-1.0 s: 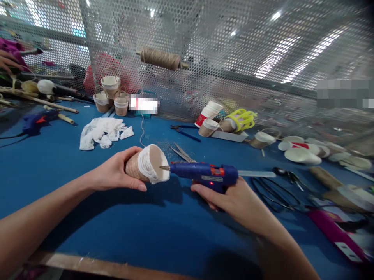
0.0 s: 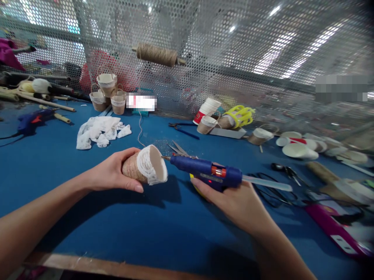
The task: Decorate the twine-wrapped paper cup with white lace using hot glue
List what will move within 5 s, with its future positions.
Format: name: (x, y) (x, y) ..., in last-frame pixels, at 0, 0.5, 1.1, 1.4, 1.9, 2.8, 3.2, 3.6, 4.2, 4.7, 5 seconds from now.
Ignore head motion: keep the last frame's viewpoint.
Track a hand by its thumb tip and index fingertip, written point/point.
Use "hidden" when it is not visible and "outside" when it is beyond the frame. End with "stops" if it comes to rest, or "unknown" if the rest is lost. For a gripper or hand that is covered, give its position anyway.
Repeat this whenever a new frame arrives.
twine-wrapped paper cup with white lace: (146, 166) (145, 165) (145, 167) (144, 165) (144, 169) (144, 168) (143, 169) (146, 160) (144, 159) stops
blue hot glue gun: (209, 171) (210, 171) (213, 169) (212, 167) (212, 169) (214, 171) (215, 171) (224, 167) (218, 169) stops
left hand: (145, 190)/(148, 160) (144, 189)/(147, 159) (142, 193)/(148, 161) (140, 191)/(147, 159) (141, 196)/(147, 162) (141, 194)/(147, 159) (140, 192)/(146, 159) (140, 180)/(147, 152) (142, 179)/(144, 151) stops
right hand: (192, 177)/(193, 176) (192, 178)/(193, 177) (192, 177)/(206, 191) (193, 177)/(206, 192) (193, 179)/(203, 191) (195, 181)/(208, 194) (195, 184)/(205, 194) (203, 177)/(210, 191) (197, 177)/(220, 200) stops

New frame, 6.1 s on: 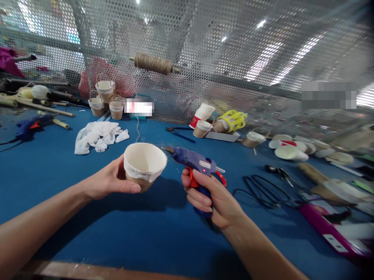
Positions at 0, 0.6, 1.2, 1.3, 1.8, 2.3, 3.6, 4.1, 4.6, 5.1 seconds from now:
twine-wrapped paper cup with white lace: (144, 165) (144, 165) (145, 167) (145, 166) (145, 168) (142, 162) (144, 165) (144, 173) (144, 178) (144, 182)
blue hot glue gun: (198, 164) (197, 165) (206, 169) (210, 167) (204, 172) (192, 166) (201, 174) (204, 175) (209, 173) (207, 175)
left hand: (141, 188)/(148, 156) (143, 189)/(148, 155) (142, 187)/(146, 157) (142, 186)/(146, 156) (141, 188)/(145, 158) (146, 186)/(149, 156) (143, 185)/(145, 154) (139, 192)/(147, 164) (137, 200)/(148, 172) (134, 204)/(149, 175)
right hand: (192, 170)/(185, 175) (188, 173)/(182, 178) (189, 178)/(192, 188) (190, 177)/(194, 187) (190, 182)/(197, 192) (189, 171)/(182, 176) (184, 182)/(194, 196) (188, 184)/(200, 194) (191, 185)/(198, 193) (190, 188)/(197, 192)

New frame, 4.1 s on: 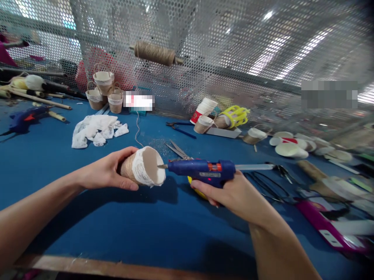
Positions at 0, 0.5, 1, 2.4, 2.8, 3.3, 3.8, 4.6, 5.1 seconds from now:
twine-wrapped paper cup with white lace: (144, 167) (144, 173) (143, 177) (143, 178) (143, 175) (146, 175) (142, 165) (145, 158) (145, 158)
blue hot glue gun: (206, 170) (212, 168) (209, 171) (196, 163) (198, 166) (216, 164) (211, 172) (225, 168) (216, 171)
left hand: (139, 187)/(147, 159) (137, 195)/(148, 167) (133, 199)/(149, 170) (119, 201)/(153, 179) (120, 200)/(153, 173) (130, 198)/(152, 171) (138, 187)/(144, 157) (143, 178)/(143, 148) (142, 179)/(140, 147)
right hand: (189, 180)/(201, 190) (192, 180)/(199, 188) (191, 183)/(198, 187) (192, 175)/(186, 181) (195, 178)/(190, 187) (197, 174)/(195, 180) (192, 183)/(205, 193) (199, 175)/(211, 193) (195, 176)/(202, 185)

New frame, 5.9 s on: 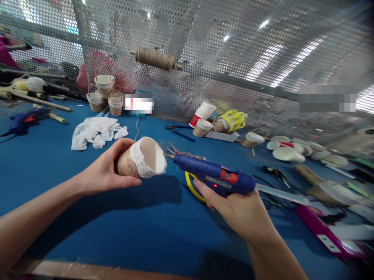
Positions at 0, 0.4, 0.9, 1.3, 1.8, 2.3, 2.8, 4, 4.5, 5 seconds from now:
twine-wrapped paper cup with white lace: (143, 159) (142, 156) (146, 161) (146, 161) (144, 163) (145, 167) (145, 183) (139, 177) (142, 170) (140, 165)
blue hot glue gun: (214, 176) (219, 163) (191, 165) (201, 167) (204, 173) (209, 170) (212, 172) (216, 177) (220, 177) (190, 167)
left hand: (140, 180)/(138, 149) (140, 179)/(139, 147) (143, 188)/(146, 149) (143, 186)/(145, 150) (143, 183)/(142, 152) (138, 189)/(144, 160) (131, 202)/(150, 172) (127, 190)/(150, 165) (133, 191)/(147, 158) (148, 192)/(147, 148)
right hand: (195, 178)/(200, 186) (199, 173)/(196, 181) (189, 173)/(183, 177) (186, 174)/(182, 185) (187, 181)/(194, 189) (191, 180)/(197, 190) (193, 184)/(199, 189) (197, 189)/(209, 199) (197, 188)/(204, 194) (184, 174)/(181, 182)

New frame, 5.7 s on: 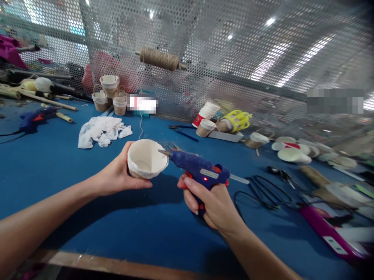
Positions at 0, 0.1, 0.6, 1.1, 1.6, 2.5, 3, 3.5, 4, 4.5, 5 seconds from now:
twine-wrapped paper cup with white lace: (147, 159) (147, 160) (150, 166) (150, 170) (149, 165) (148, 162) (146, 159) (145, 157) (143, 154) (148, 163) (147, 162)
blue hot glue gun: (202, 170) (203, 171) (211, 169) (210, 170) (211, 172) (212, 170) (212, 171) (212, 172) (214, 174) (195, 165) (191, 166)
left hand: (152, 183)/(147, 149) (152, 183)/(146, 149) (150, 190)/(151, 155) (148, 191)/(151, 160) (147, 186)/(149, 154) (148, 180)/(145, 149) (147, 177)/(144, 147) (146, 174)/(142, 145) (145, 173)/(141, 143) (153, 190)/(156, 158) (155, 188)/(154, 148)
right hand: (183, 175)/(180, 184) (182, 176)/(180, 185) (191, 175)/(194, 184) (193, 179)/(204, 191) (193, 181)/(204, 193) (193, 176)/(209, 195) (193, 177)/(209, 194) (194, 179)/(205, 189) (194, 181)/(204, 192) (189, 173)/(186, 179) (187, 175)/(183, 180)

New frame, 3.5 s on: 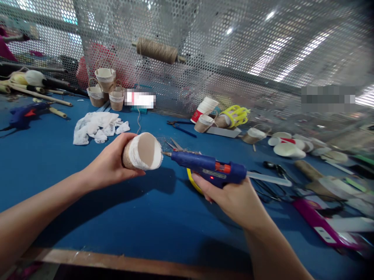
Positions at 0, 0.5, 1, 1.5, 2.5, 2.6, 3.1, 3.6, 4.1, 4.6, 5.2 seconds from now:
blue hot glue gun: (210, 167) (213, 168) (193, 160) (189, 161) (205, 163) (203, 165) (214, 159) (195, 159) (202, 167) (203, 164) (212, 157)
left hand: (144, 170)/(140, 140) (143, 168)/(138, 138) (151, 186)/(154, 153) (152, 184)/(152, 143) (146, 177)/(145, 146) (146, 176)/(145, 146) (147, 177)/(146, 144) (153, 181)/(151, 151) (150, 175)/(144, 145) (146, 171)/(141, 144) (149, 178)/(146, 147)
right hand: (192, 174)/(203, 183) (192, 176)/(202, 187) (188, 168)/(184, 174) (185, 170)/(181, 175) (188, 170)/(198, 183) (187, 172)/(197, 183) (191, 170)/(192, 175) (185, 168)/(181, 179) (183, 172)/(184, 180) (185, 170)/(194, 184) (191, 167)/(188, 172)

